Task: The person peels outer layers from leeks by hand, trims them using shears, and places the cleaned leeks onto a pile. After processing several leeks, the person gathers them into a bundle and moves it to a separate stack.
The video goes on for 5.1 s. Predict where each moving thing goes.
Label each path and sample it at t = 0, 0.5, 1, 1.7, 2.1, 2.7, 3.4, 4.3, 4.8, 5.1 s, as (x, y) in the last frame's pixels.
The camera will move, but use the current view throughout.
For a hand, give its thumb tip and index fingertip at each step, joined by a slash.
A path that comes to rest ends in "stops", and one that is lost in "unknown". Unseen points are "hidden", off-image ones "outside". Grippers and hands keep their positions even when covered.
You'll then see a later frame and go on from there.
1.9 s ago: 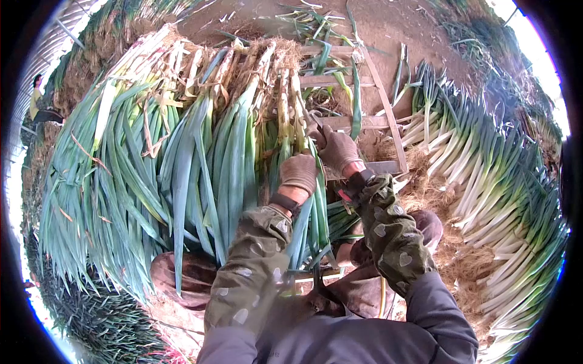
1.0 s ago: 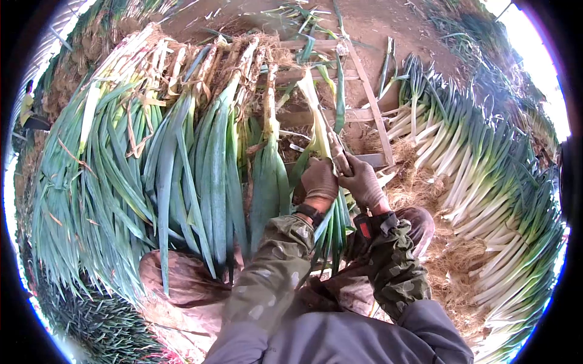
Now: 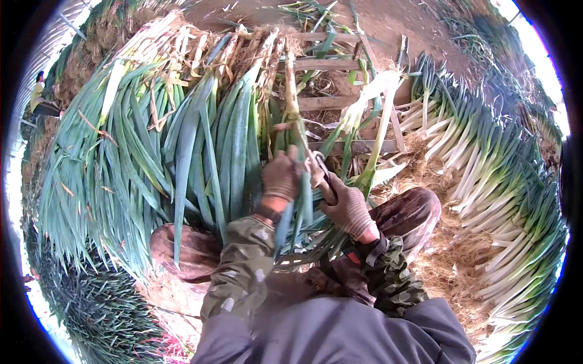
metal air gun with long nozzle: (318, 173) (315, 182) (312, 170) (306, 133) (304, 106) (307, 86) (347, 176) (325, 165) (310, 116) (304, 96)
thick leek: (294, 118) (293, 116) (285, 118) (291, 114) (289, 106) (293, 107) (320, 127) (298, 118) (294, 99) (295, 98)
left hand: (299, 159)/(293, 157) (318, 191)/(315, 178) (301, 200)/(304, 196) (294, 139)/(286, 132) (305, 131)/(289, 127) (314, 131)/(298, 125) (320, 149)/(316, 144) (276, 114)/(271, 115) (304, 132)/(296, 129) (316, 128)/(299, 126)
right hand: (325, 199)/(327, 173) (327, 204)/(331, 186) (321, 185)/(327, 175) (313, 146)/(324, 140) (307, 120)/(317, 112) (306, 99)/(314, 93) (353, 204)/(354, 180) (331, 179)/(337, 167) (319, 130)/(324, 118) (311, 113)/(315, 103)

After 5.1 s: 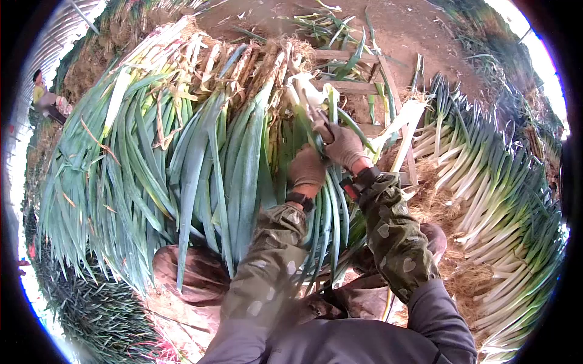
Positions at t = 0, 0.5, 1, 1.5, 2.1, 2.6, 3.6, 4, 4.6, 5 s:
metal air gun with long nozzle: (320, 124) (342, 139) (333, 193) (341, 229) (326, 233) (326, 185) (347, 185) (340, 184) (316, 196) (321, 200)
thick leek: (311, 127) (354, 133) (353, 172) stops
leek with bent root end: hidden (263, 107) (269, 118) (314, 170) (311, 181) (311, 188) (329, 168) (338, 169) (332, 188) (332, 188)
left hand: (330, 158)/(311, 154) (307, 133)/(295, 115) (261, 123)/(263, 121) (291, 205)/(296, 194) (291, 203)/(294, 192) (288, 202)/(291, 192) (314, 209)/(319, 197) (315, 209)/(309, 196) (247, 130)/(245, 121) (289, 174)/(284, 169)
right hand: (326, 142)/(330, 131) (341, 167)/(345, 148) (336, 228)/(338, 198) (342, 263)/(352, 232) (331, 258)/(341, 232) (328, 202)/(336, 190) (349, 216)/(353, 191) (334, 210)/(341, 183) (326, 233)/(326, 202) (330, 235)/(330, 203)

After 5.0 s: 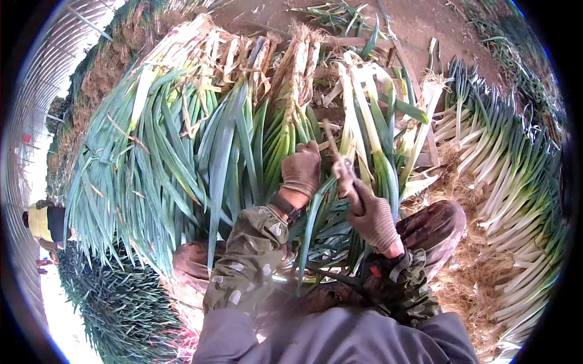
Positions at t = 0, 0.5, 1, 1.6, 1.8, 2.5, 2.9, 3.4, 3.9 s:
metal air gun with long nozzle: (344, 177) (337, 182) (348, 194) (353, 190) (354, 193) (344, 234) (344, 243) (345, 215) (340, 164)
long straight leek: (302, 114) (298, 111) (303, 108) (325, 147) (332, 158) (327, 177) (328, 182) (328, 187) (330, 192)
bunch of unpeeled leeks: (289, 123) (282, 107) (282, 100) (286, 109) (292, 107) (297, 113) stops
left hand: (313, 154)/(308, 150) (285, 134)/(266, 112) (288, 117)/(265, 106) (330, 175)/(304, 156) (329, 176)/(310, 159) (322, 218)/(315, 216) (330, 221)/(318, 212) (331, 207)/(322, 202) (328, 209)/(324, 205)
right hand: (353, 212)/(353, 180) (337, 218)/(337, 187) (350, 232)/(349, 208) (352, 226)/(350, 198) (351, 225)/(356, 192) (347, 262)/(358, 235) (348, 271)/(359, 244) (346, 241)/(357, 217) (339, 177)/(349, 169)

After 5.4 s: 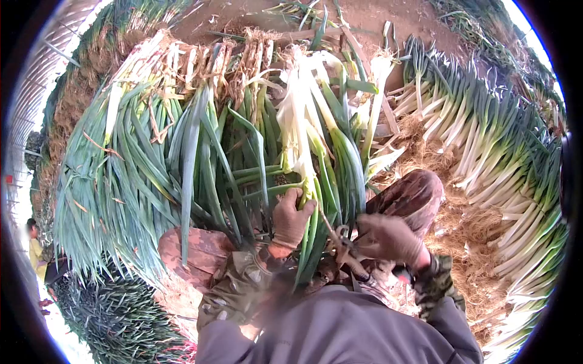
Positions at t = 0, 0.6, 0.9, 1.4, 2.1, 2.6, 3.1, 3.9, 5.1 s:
thick leek: (332, 128) (332, 128) (332, 128) (332, 128) (332, 128) (325, 114) (318, 101) (321, 98) (339, 138)
leek with bent root end: (317, 143) (317, 143) (317, 143) (317, 143) (319, 122) (340, 139) (355, 122) (335, 122) (352, 142)
long straight leek: (308, 177) (317, 145) (313, 130) (342, 119) (339, 127) (363, 137) (369, 125) (349, 124) (369, 140)
loose outer leek leaves and skins: hidden (292, 140) (264, 96) (248, 58) (315, 89) (258, 41) (301, 51) (301, 51) (261, 42)
left hand: (314, 201)/(304, 197) (299, 111)/(270, 68) (260, 25)/(261, 26) (296, 69)/(279, 47) (298, 66)/(298, 63) (219, 7)/(216, 7) (333, 110)/(314, 106) (340, 103)/(321, 101) outside
right hand: (358, 246)/(362, 225) (303, 128)/(306, 136) (303, 134)/(303, 135) (332, 112)/(331, 114) (319, 122)/(323, 120) (346, 135)/(345, 135) (352, 120)/(352, 119) (334, 126)/(332, 121) (348, 144)/(346, 143)

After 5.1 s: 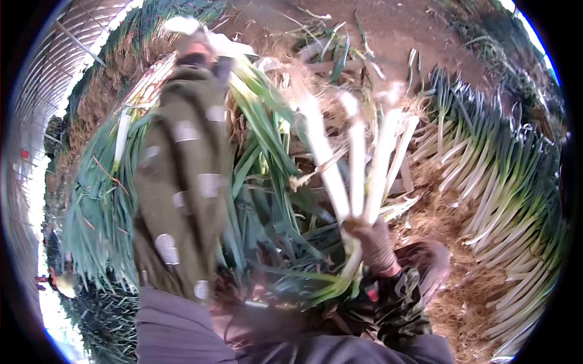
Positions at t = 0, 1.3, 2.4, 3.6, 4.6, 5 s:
thick leek: (341, 205) (388, 186) (391, 188) (361, 214) (345, 241) (351, 217)
leek with bent root end: (357, 205) (394, 185) (390, 185) (363, 202) (350, 224) (353, 202)
long straight leek: (371, 214) (404, 197) (397, 200) (376, 214) (365, 231) (367, 212)
loose outer leek leaves and skins: (255, 100) (206, 55) outside (270, 42) stops
left hand: (242, 38)/(246, 38) outside (403, 147)/(378, 127) (364, 117)/(362, 112) (303, 80)/(288, 62) (333, 186)/(330, 148)
right hand: (347, 218)/(346, 213) (378, 195)/(381, 186) (375, 195)/(384, 184) (355, 212)/(351, 207) (343, 236)/(340, 222) (346, 213)/(347, 208)

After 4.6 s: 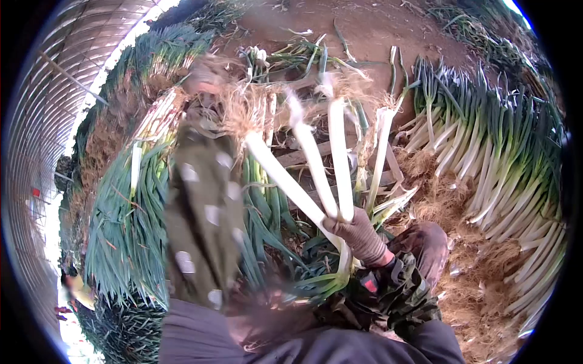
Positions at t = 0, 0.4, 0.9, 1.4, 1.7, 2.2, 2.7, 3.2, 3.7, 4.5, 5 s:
thick leek: (319, 220) (325, 201) (304, 190) (278, 221) (271, 223) (245, 254) (290, 198) outside (381, 72) (287, 48) hidden
leek with bent root end: (332, 211) (336, 194) (323, 191) (293, 219) (286, 224) (264, 260) (315, 212) (382, 17) (400, 164) (332, 158) hidden
long straight leek: (346, 216) (349, 201) (359, 200) (308, 232) (301, 236) (284, 275) (335, 245) (397, 88) (414, 208) (380, 208) hidden
left hand: (269, 98)/(260, 86) (304, 178)/(305, 150) (293, 91)/(299, 86) (262, 133)/(281, 99) (265, 156)/(274, 118) (241, 206)/(245, 156) (311, 216)/(303, 180) (235, 169)/(208, 141) (295, 201)/(299, 191) (294, 181)/(291, 171) unknown
right hand: (324, 221)/(325, 212) (329, 203)/(331, 200) (337, 193)/(339, 171) (291, 210)/(289, 198) (278, 223)/(277, 199) (240, 200)/(166, 198) outside unknown

